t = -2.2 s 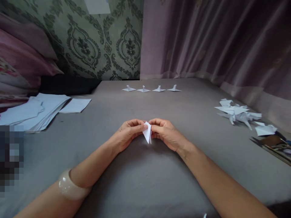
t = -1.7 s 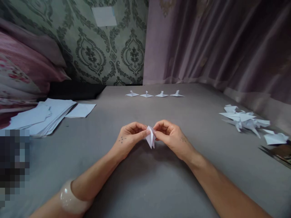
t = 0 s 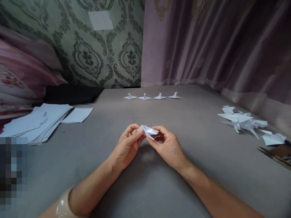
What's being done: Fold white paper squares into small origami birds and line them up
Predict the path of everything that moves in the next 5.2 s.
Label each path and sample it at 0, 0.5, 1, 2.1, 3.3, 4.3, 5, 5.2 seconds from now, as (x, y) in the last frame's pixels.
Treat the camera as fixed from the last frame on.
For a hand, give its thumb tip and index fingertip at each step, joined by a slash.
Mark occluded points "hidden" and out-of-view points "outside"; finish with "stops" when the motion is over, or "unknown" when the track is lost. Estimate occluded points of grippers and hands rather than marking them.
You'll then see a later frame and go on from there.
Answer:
partly folded white origami paper: (149, 132) (148, 129) (149, 127) (149, 131) (149, 140) (154, 139) (154, 138) (151, 134)
left hand: (144, 130)/(140, 128) (150, 134)/(145, 130) (149, 135)/(145, 127) (148, 134)/(148, 134) (153, 137)/(148, 135) (157, 143)/(154, 149) (155, 141)/(153, 150) (155, 140)/(151, 148)
right hand: (146, 137)/(149, 131) (153, 133)/(155, 130) (152, 133)/(152, 134) (153, 134)/(151, 135) (151, 133)/(153, 131) (155, 130)/(156, 136) (156, 127)/(155, 132) (153, 130)/(149, 136)

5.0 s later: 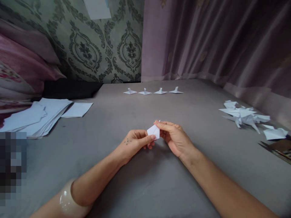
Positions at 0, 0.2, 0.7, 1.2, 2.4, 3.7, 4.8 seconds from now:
partly folded white origami paper: (154, 131) (152, 128) (152, 126) (147, 121) (149, 121) stops
left hand: (156, 135)/(154, 144) (155, 134)/(151, 142) (154, 133)/(151, 139) (138, 121)/(138, 125) (146, 118)/(146, 122) (146, 120)/(145, 122) (143, 126)/(148, 126)
right hand: (156, 121)/(156, 126) (153, 124)/(150, 130) (152, 128)/(150, 128) (151, 120)/(146, 121) (154, 118)/(152, 122) (152, 119)/(153, 123) (160, 123)/(152, 123)

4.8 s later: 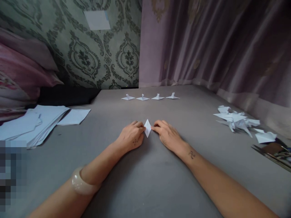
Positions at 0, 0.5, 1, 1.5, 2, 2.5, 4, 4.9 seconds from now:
partly folded white origami paper: (147, 128) (147, 128) (148, 124) (150, 130) (151, 134) stops
left hand: (142, 133)/(146, 132) (153, 136)/(146, 129) (148, 120)/(149, 127) (150, 126)/(149, 124) (146, 132)/(150, 133) (146, 133)/(149, 134) (146, 133)/(151, 133) (148, 132)/(147, 131)
right hand: (158, 129)/(150, 130) (159, 131)/(149, 129) (154, 122)/(154, 121) (153, 127)/(154, 124) (156, 131)/(152, 132) (155, 132)/(153, 134) (155, 131)/(152, 130) (154, 133)/(154, 131)

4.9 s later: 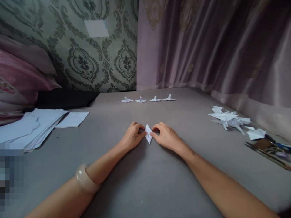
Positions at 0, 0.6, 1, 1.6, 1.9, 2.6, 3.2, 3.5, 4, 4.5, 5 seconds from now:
partly folded white origami paper: (148, 134) (151, 120) (148, 118) (149, 120) (151, 121) (156, 121) (155, 123) (152, 123) (152, 123) (151, 124) (149, 121)
left hand: (145, 133)/(145, 131) (151, 122)/(148, 123) (149, 115)/(150, 115) (150, 119)/(153, 120) (149, 118)/(155, 120) (151, 121)/(155, 119) (151, 121)/(155, 120) (148, 119)/(153, 119) (152, 125)/(152, 122) (152, 125)/(152, 126) (152, 125)/(145, 127)
right hand: (152, 133)/(152, 131) (154, 123)/(152, 122) (151, 117)/(150, 119) (159, 121)/(156, 121) (156, 123)/(154, 123) (159, 119)/(155, 120) (157, 120)/(154, 121) (157, 119)/(154, 121) (155, 120)/(153, 122) (153, 123)/(149, 122) (151, 126)/(146, 123)

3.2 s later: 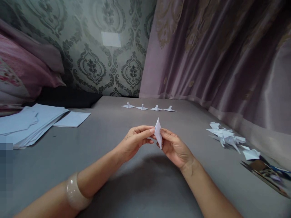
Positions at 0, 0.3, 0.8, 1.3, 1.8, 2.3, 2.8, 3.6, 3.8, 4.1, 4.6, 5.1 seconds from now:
partly folded white origami paper: (158, 133) (155, 133) (155, 133) (154, 133) (153, 131) (153, 134) (154, 137) (154, 141) (153, 143) (155, 148) (150, 137) (150, 141)
left hand: (154, 130)/(158, 130) (151, 128)/(156, 129) (155, 134)/(155, 131) (155, 135)/(154, 136) (155, 135)/(148, 135) (153, 134)/(154, 135) (157, 138)/(155, 141) (156, 136)/(156, 145) (158, 139)/(157, 145) (159, 144)/(159, 149) (152, 133)/(152, 137) (151, 137)/(148, 142)
right hand: (161, 130)/(157, 130) (160, 129)/(156, 131) (158, 129)/(155, 131) (155, 133)/(152, 131) (154, 135)/(149, 131) (155, 134)/(156, 133) (157, 133)/(155, 134) (157, 133)/(154, 137) (156, 134)/(153, 137) (157, 133)/(154, 138) (153, 134)/(151, 139) (152, 139)/(152, 142)

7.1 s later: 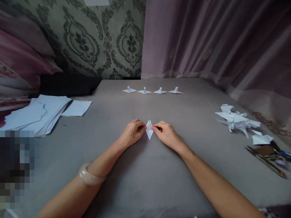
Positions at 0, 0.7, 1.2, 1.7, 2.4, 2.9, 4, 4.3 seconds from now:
partly folded white origami paper: (150, 130) (149, 129) (150, 127) (150, 127) (151, 126) (151, 129) (157, 122) (151, 121)
left hand: (145, 127)/(146, 130) (145, 127)/(145, 128) (145, 135)/(148, 133) (154, 135)/(151, 129) (154, 134)/(151, 131) (149, 128)/(148, 126) (155, 124)/(154, 126) (151, 123)/(150, 125)
right hand: (153, 127)/(151, 129) (152, 127)/(153, 128) (156, 133)/(150, 128) (161, 132)/(153, 129) (161, 130)/(154, 127) (159, 132)/(152, 132) (161, 126)/(158, 128) (156, 132)/(151, 127)

